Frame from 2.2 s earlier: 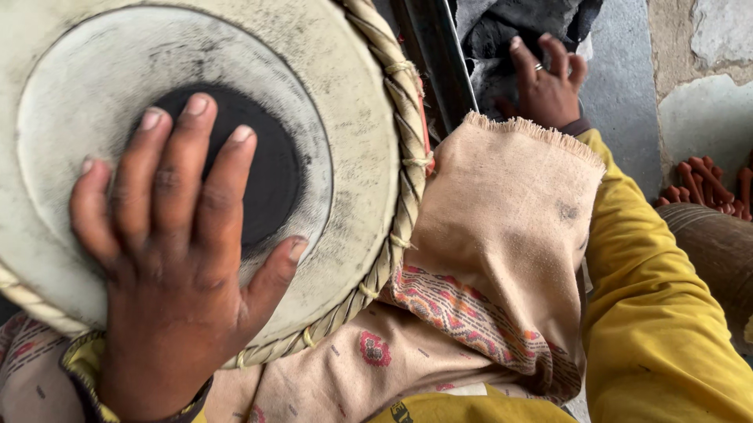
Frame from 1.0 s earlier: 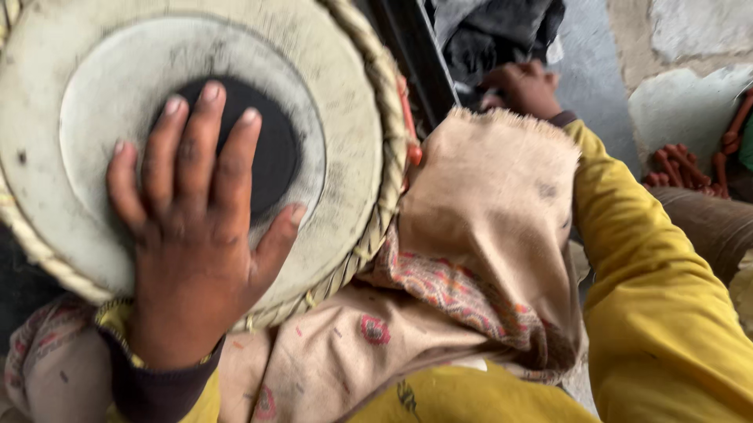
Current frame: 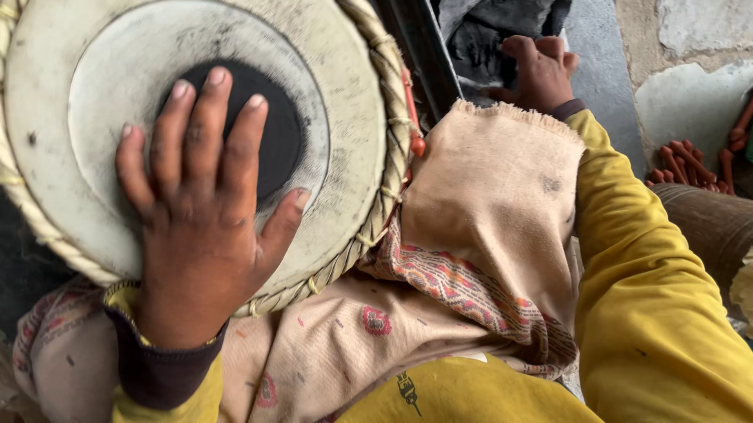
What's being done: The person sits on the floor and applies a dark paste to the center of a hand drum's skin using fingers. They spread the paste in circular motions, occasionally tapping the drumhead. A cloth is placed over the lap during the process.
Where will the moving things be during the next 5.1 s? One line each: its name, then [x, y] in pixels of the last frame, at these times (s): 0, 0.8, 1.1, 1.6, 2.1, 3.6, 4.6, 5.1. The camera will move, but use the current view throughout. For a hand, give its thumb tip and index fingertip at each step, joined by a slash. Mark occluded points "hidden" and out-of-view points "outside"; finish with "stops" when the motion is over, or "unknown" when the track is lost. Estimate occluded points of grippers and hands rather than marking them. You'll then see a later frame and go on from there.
tabla drum with cream skin and black center: [200, 129] [205, 129] [203, 123] [203, 116] [213, 117] [259, 123] [275, 125] [275, 124]
left hand: [303, 185]/[258, 94] [295, 176]/[254, 95] [286, 171]/[243, 93] [286, 170]/[246, 92] [296, 167]/[258, 91] [114, 57]/[68, 44] [129, 57]/[52, 48] [123, 58]/[45, 35]
right hand: [469, 93]/[486, 39] [554, 108]/[573, 73] [539, 142]/[558, 115] [518, 150]/[536, 124] [534, 137]/[556, 112] [366, 135]/[367, 64] [340, 223]/[303, 137] [323, 259]/[272, 140]

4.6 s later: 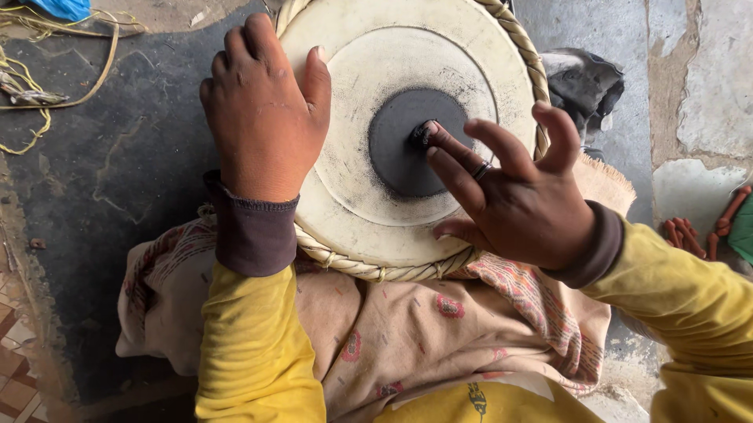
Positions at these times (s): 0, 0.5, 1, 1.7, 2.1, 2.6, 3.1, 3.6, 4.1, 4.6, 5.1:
left hand: [317, 53]/[266, 31] [314, 52]/[266, 21] [314, 57]/[265, 34] [329, 63]/[267, 34] [342, 72]/[261, 20] [342, 74]/[267, 24] [338, 80]/[265, 19] [343, 79]/[265, 16] [342, 79]/[266, 19] [345, 81]/[266, 28] [341, 81]/[262, 18]
right hand: [443, 220]/[444, 145] [446, 242]/[431, 142] [445, 234]/[430, 141] [447, 251]/[430, 152] [442, 280]/[432, 155] [427, 296]/[422, 162] [414, 270]/[422, 140] [431, 275]/[433, 147] [427, 295]/[434, 157] [411, 292]/[418, 160] [411, 285]/[423, 153]

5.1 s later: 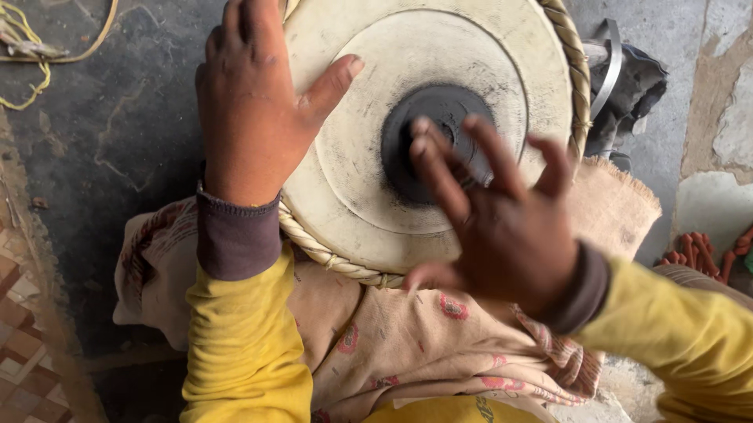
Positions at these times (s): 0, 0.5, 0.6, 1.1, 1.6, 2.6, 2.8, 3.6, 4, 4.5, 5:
right hand: [413, 291]/[440, 151] [423, 286]/[459, 148] [418, 296]/[447, 157] [404, 273]/[444, 138] [408, 285]/[457, 148] [408, 298]/[445, 165] [401, 264]/[438, 139] [395, 306]/[424, 168] [409, 297]/[448, 157] [411, 285]/[454, 149] [407, 272]/[453, 135]

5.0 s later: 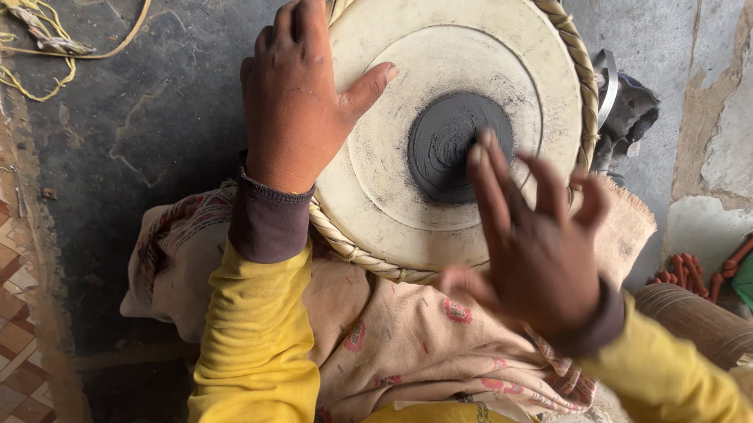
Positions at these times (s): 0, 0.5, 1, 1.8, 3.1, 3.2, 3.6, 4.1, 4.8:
left hand: [387, 72]/outside [387, 70]/outside [385, 70]/outside [391, 69]/outside [376, 97]/[314, 4] [378, 97]/[317, 3] [384, 95]/[317, 5] stops
right hand: [420, 272]/[468, 146] [428, 268]/[473, 136] [423, 250]/[477, 131] [499, 193]/[510, 86] [430, 243]/[477, 132] [418, 261]/[454, 147] [420, 254]/[475, 134] [420, 227]/[469, 108] [450, 248]/[497, 135]

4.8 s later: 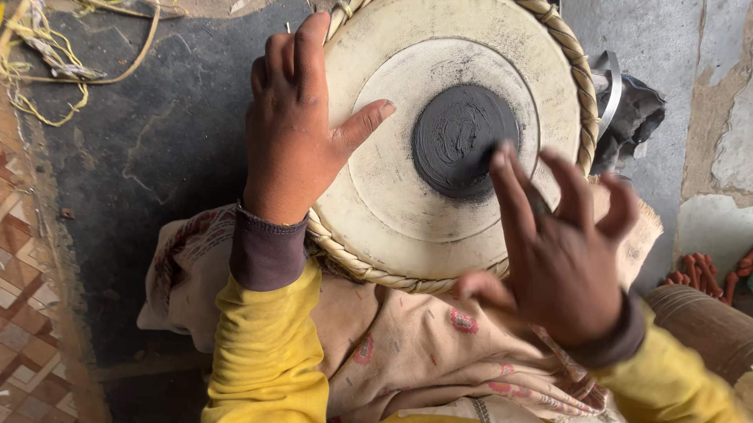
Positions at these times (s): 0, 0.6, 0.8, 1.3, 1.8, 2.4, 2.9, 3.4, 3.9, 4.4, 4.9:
tabla drum with cream skin and black center: [445, 143] [442, 137] [440, 141] [440, 138] [445, 138] [444, 138] [444, 139] [446, 137] [441, 123] [415, 117] [427, 127]
left hand: [383, 110]/[314, 29] [371, 84]/[309, 9] [363, 98]/[309, 18] [374, 107]/[315, 25] [376, 100]/[317, 27] [377, 101]/[318, 27] [379, 102]/[319, 25] [376, 98]/[318, 21] [359, 110]/[276, 51] [332, 104]/[259, 42] [343, 80]/[288, 11]
right hand: [453, 260]/[497, 146] [493, 163]/[524, 77] [464, 236]/[472, 139] [433, 269]/[465, 137] [407, 254]/[441, 128] [411, 220]/[461, 102] [415, 223]/[471, 106] [431, 232]/[485, 121] [515, 133]/[562, 65] [571, 54]/[619, 1] [541, 115]/[563, 45]

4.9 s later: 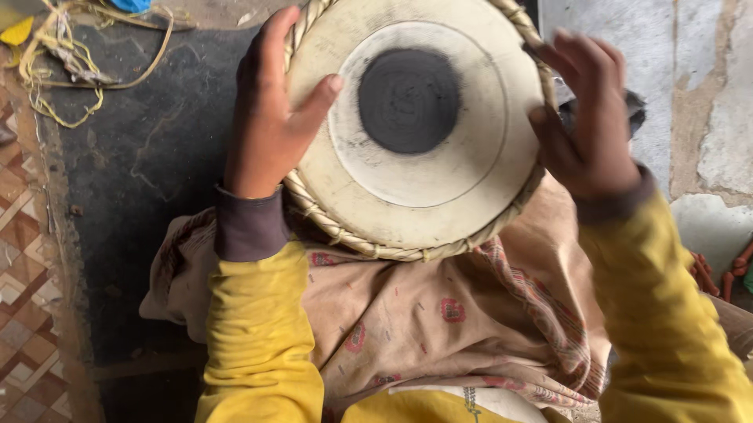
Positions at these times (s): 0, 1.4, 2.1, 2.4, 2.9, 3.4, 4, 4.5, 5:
tabla drum with cream skin and black center: [416, 120] [431, 117] stops
left hand: [339, 79]/[289, 15] [351, 79]/[296, 22] [314, 67]/[297, 22] [310, 69]/[296, 18] [313, 66]/[295, 16] [316, 60]/[297, 13] stops
right hand: [521, 107]/[535, 41] [378, 206]/[402, 97] [406, 203]/[425, 96] [388, 196]/[393, 98] [383, 202]/[392, 98] [385, 205]/[394, 98] [395, 182]/[413, 82] [407, 171]/[440, 73] [400, 192]/[441, 82]

